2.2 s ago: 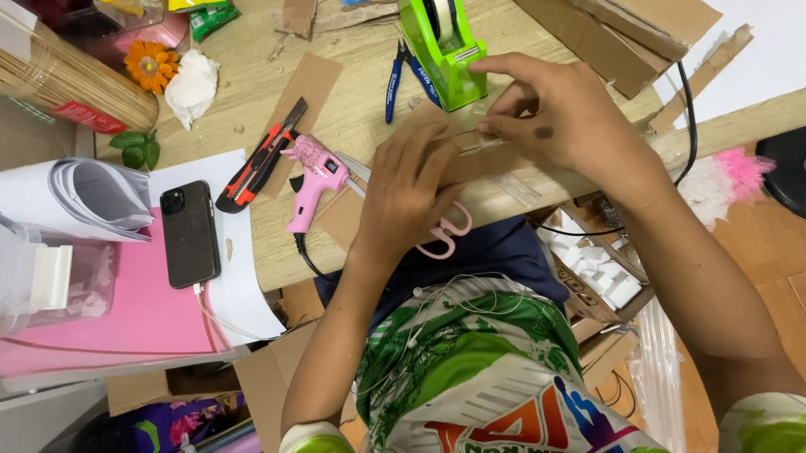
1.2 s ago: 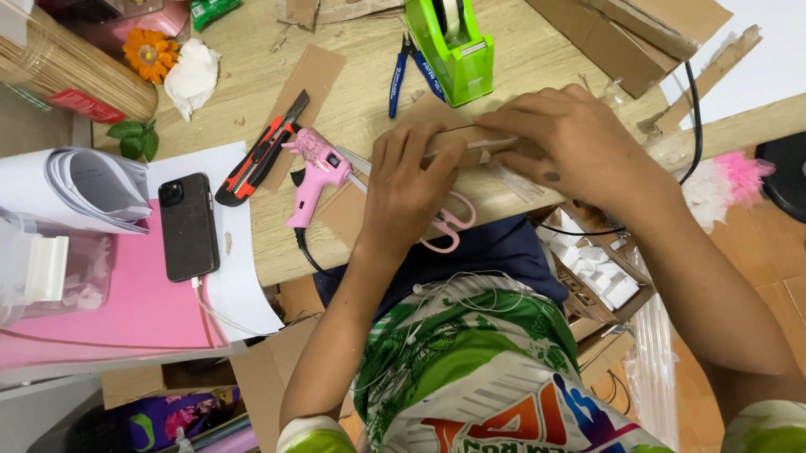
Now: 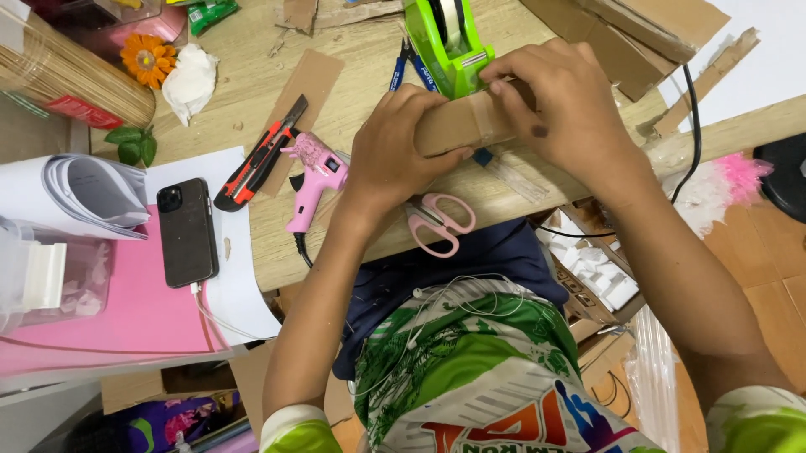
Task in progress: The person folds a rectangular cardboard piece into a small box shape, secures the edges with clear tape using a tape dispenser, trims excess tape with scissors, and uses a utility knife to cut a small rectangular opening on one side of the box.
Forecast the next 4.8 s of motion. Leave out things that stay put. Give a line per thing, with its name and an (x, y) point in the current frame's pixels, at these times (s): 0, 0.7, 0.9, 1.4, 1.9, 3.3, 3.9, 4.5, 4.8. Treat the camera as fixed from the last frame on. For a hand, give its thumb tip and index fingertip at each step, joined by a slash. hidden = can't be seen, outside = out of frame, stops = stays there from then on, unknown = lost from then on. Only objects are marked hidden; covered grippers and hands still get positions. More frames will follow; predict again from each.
long folded cardboard box: (474, 120) (472, 122) (471, 118) (462, 187) (446, 201) (380, 176) (401, 140) stops
left hand: (472, 150)/(447, 106) (475, 148)/(451, 109) (474, 147)/(447, 106) (470, 222)/(433, 171) (452, 228)/(421, 186) (438, 188)/(424, 130) (463, 145)/(454, 94) stops
right hand: (501, 81)/(488, 85) (501, 75)/(491, 40) (516, 76)/(501, 52) (474, 136)/(486, 114) (452, 156)/(462, 132) (521, 38)/(504, 48) (501, 89)/(495, 104) (496, 119)/(494, 133) (500, 119)/(497, 135)

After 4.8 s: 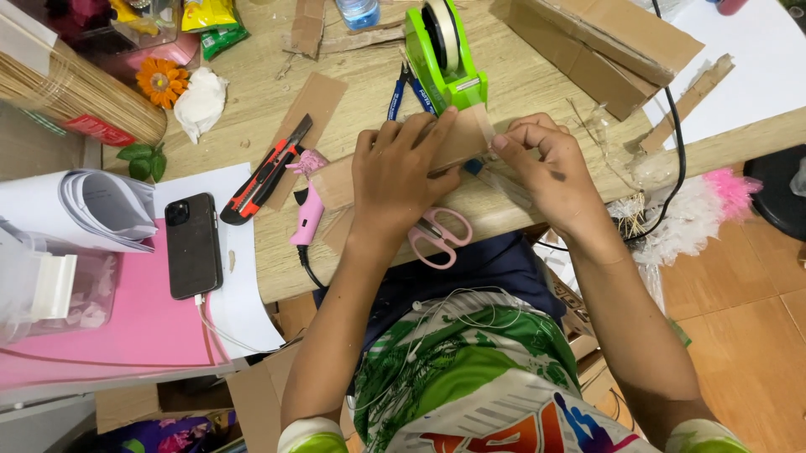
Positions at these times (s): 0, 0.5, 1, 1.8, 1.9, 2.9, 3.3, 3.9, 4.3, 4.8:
long folded cardboard box: (402, 157) (401, 155) (402, 158) (404, 160) (403, 159) (404, 160) (411, 166) (396, 187) stops
left hand: (459, 167)/(452, 118) (458, 166)/(451, 114) (459, 168)/(451, 118) (465, 169)/(453, 117) (465, 171)/(452, 119) (465, 173)/(450, 117) (460, 182)/(454, 119) (440, 182)/(451, 156) (440, 179)/(449, 161) (449, 174)/(449, 168)
right hand: (494, 138)/(492, 153) (493, 146)/(491, 162) (491, 155)/(487, 165) (491, 156)/(490, 166) (493, 158)/(490, 165) (487, 156)/(493, 149) (492, 108)/(473, 77) (483, 122)/(471, 140) (456, 142)/(453, 146) (468, 145)/(467, 144)

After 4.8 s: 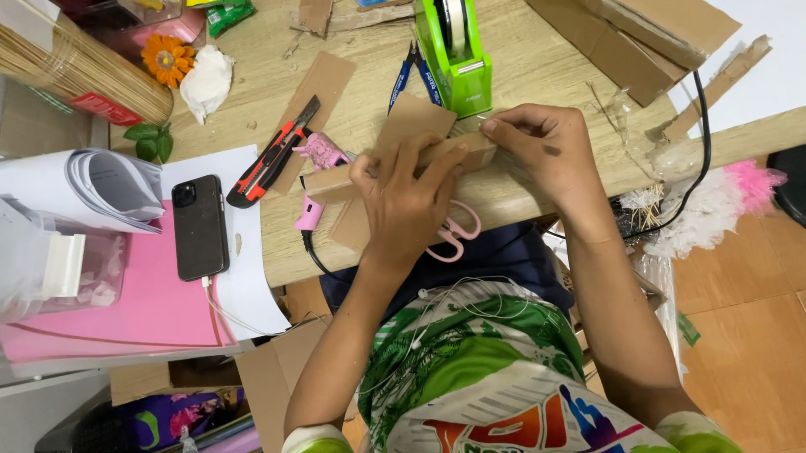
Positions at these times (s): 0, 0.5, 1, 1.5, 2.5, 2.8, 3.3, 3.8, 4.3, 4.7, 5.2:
long folded cardboard box: (401, 169) (400, 148) (396, 155) (397, 152) (397, 134) (397, 131) (394, 132) (394, 138) (392, 137) (389, 141) (396, 149)
left hand: (461, 159)/(461, 153) (457, 145)/(458, 124) (448, 146)/(453, 130) (448, 163)/(464, 126) (471, 135)/(456, 130) (472, 134)/(453, 131) (472, 135)/(452, 132) (470, 124)/(464, 99) (463, 124)/(463, 110) (459, 132)/(470, 110) (466, 156)/(478, 137)
right hand: (482, 129)/(480, 128) (480, 120)/(481, 119) (478, 125)/(477, 120) (482, 115)/(475, 112) (493, 97)/(480, 93) (497, 94)/(482, 89) (507, 91)/(484, 89) (488, 108)/(485, 96) (502, 93)/(486, 93) (467, 88)/(478, 92) (500, 103)/(504, 106)

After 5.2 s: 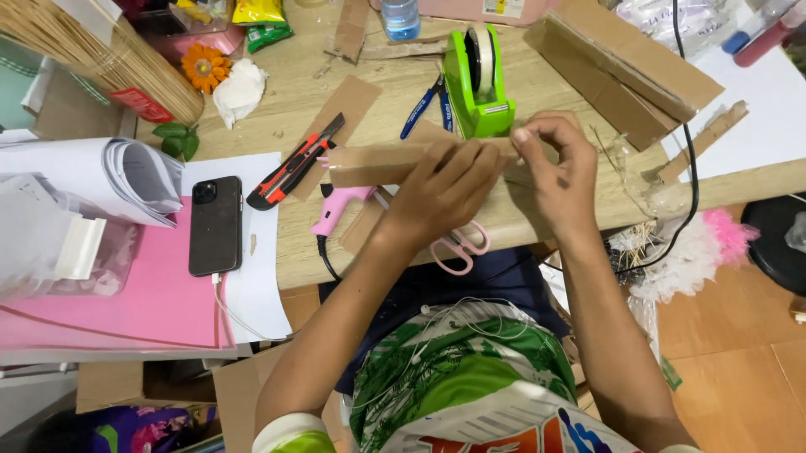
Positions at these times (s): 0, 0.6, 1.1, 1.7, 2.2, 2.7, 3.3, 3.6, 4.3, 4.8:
long folded cardboard box: (423, 161) (384, 197) (359, 153) (362, 238) (375, 286) (381, 285) (337, 301) (319, 295) (353, 283) (384, 294)
pink-handled scissors: (436, 228) (436, 228) (436, 228) (436, 228) (436, 228) (436, 228) (438, 222) (475, 228) (437, 292) (450, 299)
left hand: (490, 170)/(501, 155) (467, 221)/(476, 195) (439, 234)/(442, 228) (300, 231)/(309, 171) (350, 249)/(336, 217) (313, 257)/(335, 202) (275, 262)/(284, 238) (270, 264)/(243, 208) (285, 250)/(275, 215) (382, 298)/(364, 243)
right hand: (519, 129)/(522, 132) (498, 154)/(502, 155) (456, 223)/(452, 175) (409, 347)/(421, 272) (405, 362)/(409, 306) (413, 364)/(417, 310) (445, 263)/(449, 225) (475, 272)/(466, 222) (418, 354)/(413, 275) (418, 338)/(412, 283)

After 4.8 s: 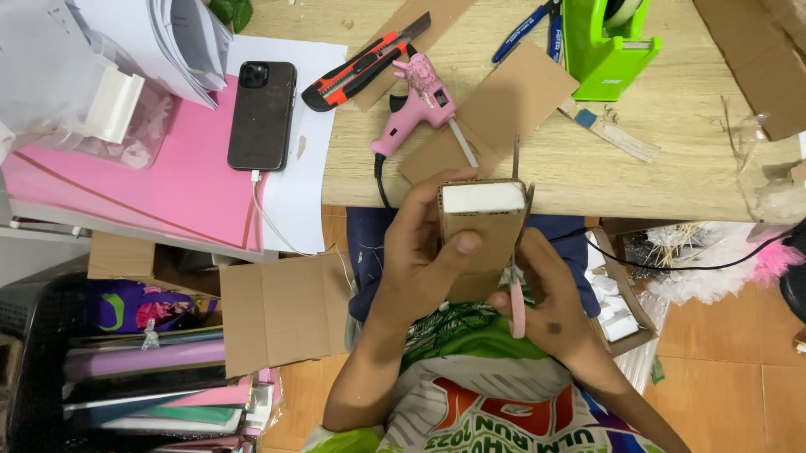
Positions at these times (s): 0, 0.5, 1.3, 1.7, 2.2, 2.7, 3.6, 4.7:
long folded cardboard box: (481, 237) (447, 245) (441, 239) (444, 233) (454, 237) (445, 231) (455, 234) (468, 227)
pink-handled scissors: (516, 258) (535, 253) (536, 261) (544, 258) (549, 251) (550, 252) (549, 242) (558, 249)
left hand: (482, 240)/(468, 172) (491, 259)/(465, 214) (484, 262)/(455, 245) (490, 249)/(464, 234) (523, 270)/(482, 201) (524, 241)/(499, 174) (510, 272)/(520, 186) (519, 250)/(508, 205)
right hand: (483, 291)/(490, 231) (538, 324)/(535, 241) (555, 292)/(536, 257) (547, 295)/(536, 249) (546, 312)/(541, 242) (533, 306)/(543, 241) (539, 311)/(545, 238) (547, 312)/(546, 239)

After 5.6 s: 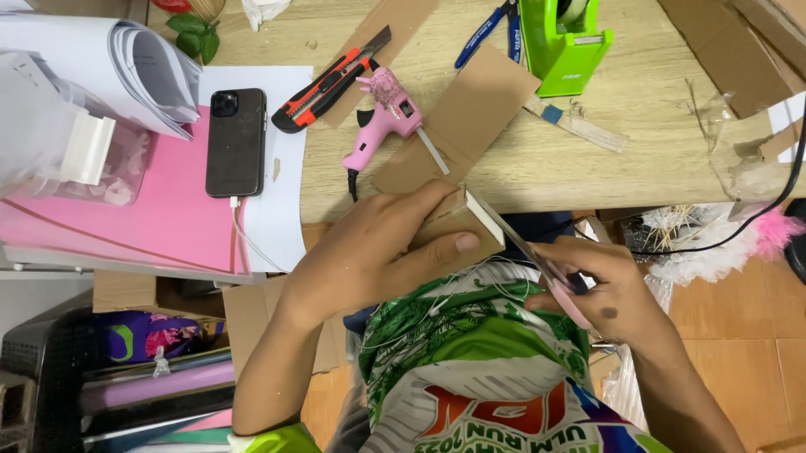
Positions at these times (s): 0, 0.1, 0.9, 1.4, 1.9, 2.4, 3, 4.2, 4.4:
long folded cardboard box: (428, 237) (428, 232) (423, 232) (507, 201) (560, 196) (597, 208) (589, 204) (580, 185) (576, 183)
pink-handled scissors: (535, 257) (528, 253) (606, 194) (637, 121) stops
pink hot glue gun: (388, 115) (388, 115) (388, 115) (388, 115) (386, 115) (383, 125) (369, 128) (363, 133) (363, 133)
orange and black utility knife: (327, 86) (327, 86) (327, 86) (327, 86) (327, 86) (327, 86) (327, 86) (441, 201) (460, 202)
flat creased cardboard strip: (457, 128) (457, 128) (457, 128) (457, 128) (457, 128) (476, 159) (475, 154) (470, 137) (470, 137)
left hand: (474, 241)/(465, 220) (473, 238)/(467, 218) (462, 234)/(458, 224) (456, 167)/(444, 143) (377, 124)/(362, 112) (360, 154)/(365, 124) (341, 165)/(336, 152) (443, 243)/(434, 191) (462, 252)/(454, 202)
right hand: (522, 309)/(523, 248) (520, 308)/(521, 246) (582, 235)/(603, 196) (657, 138)/(659, 154) (487, 211)/(483, 151) (510, 223)/(509, 160) (509, 215)/(506, 156) (499, 172)/(493, 141) (479, 168)/(492, 142)

